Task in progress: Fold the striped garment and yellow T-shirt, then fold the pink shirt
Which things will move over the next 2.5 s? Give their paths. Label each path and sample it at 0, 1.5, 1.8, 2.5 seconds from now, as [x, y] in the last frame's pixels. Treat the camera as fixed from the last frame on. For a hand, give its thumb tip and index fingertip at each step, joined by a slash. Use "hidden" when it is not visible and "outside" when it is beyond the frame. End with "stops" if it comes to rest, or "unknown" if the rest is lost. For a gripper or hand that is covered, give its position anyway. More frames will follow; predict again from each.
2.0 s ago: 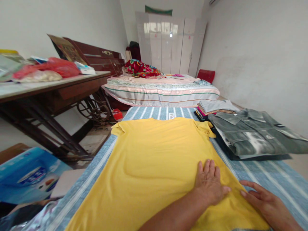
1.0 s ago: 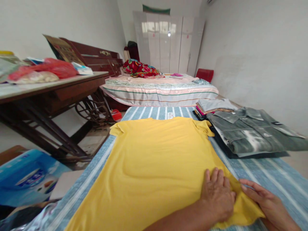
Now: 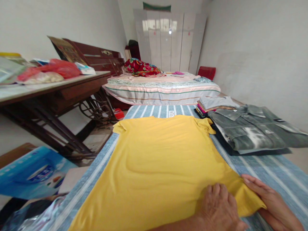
left hand: [248, 225]/[228, 200] [220, 201]/[221, 198] [229, 221]/[229, 209] [238, 223]/[234, 213]
right hand: [242, 181]/[242, 177] [242, 176]/[243, 174] [248, 185]/[249, 180] unknown

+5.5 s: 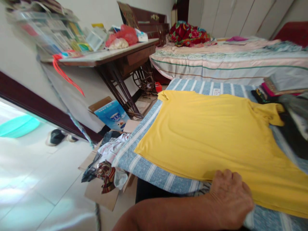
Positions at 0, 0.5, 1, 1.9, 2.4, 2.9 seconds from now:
yellow T-shirt: [212, 133] [208, 132] [205, 129] stops
left hand: [242, 203]/[238, 194] [226, 196]/[227, 192] [223, 191]/[226, 191] [192, 178]/[197, 181] [202, 181]/[208, 180] [207, 184]/[208, 184]

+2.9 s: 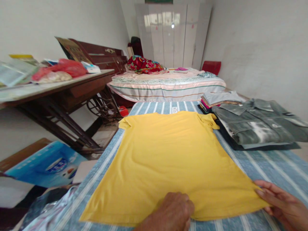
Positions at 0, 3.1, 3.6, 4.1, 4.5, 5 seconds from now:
yellow T-shirt: [171, 155] [166, 147] stops
left hand: [186, 223]/[187, 222] [164, 114]/[160, 112] [182, 117]/[178, 113] [180, 120]/[177, 120] [148, 146]/[145, 139] [144, 148]/[143, 142]

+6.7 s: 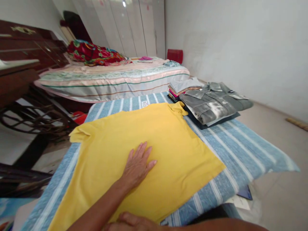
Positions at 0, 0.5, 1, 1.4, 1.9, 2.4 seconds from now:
left hand: [155, 161]/[151, 149] [160, 168]/[156, 154] [170, 167]/[165, 152] [181, 173]/[176, 155] [191, 180]/[183, 159] [194, 174]/[186, 154]

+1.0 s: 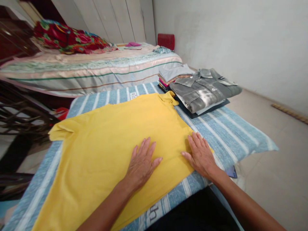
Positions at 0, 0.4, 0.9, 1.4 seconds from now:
left hand: [160, 159]/[155, 145] [171, 163]/[166, 147] [179, 169]/[173, 149] [182, 163]/[175, 145]

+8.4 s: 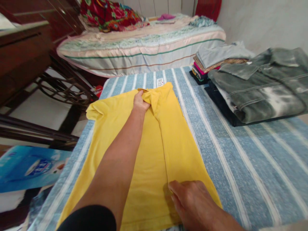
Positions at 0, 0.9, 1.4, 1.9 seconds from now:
yellow T-shirt: [142, 151] [142, 144] [141, 141] [138, 138]
left hand: [143, 89]/[147, 86] [138, 90]/[142, 87] [133, 87]/[135, 86] [177, 103]/[175, 99]

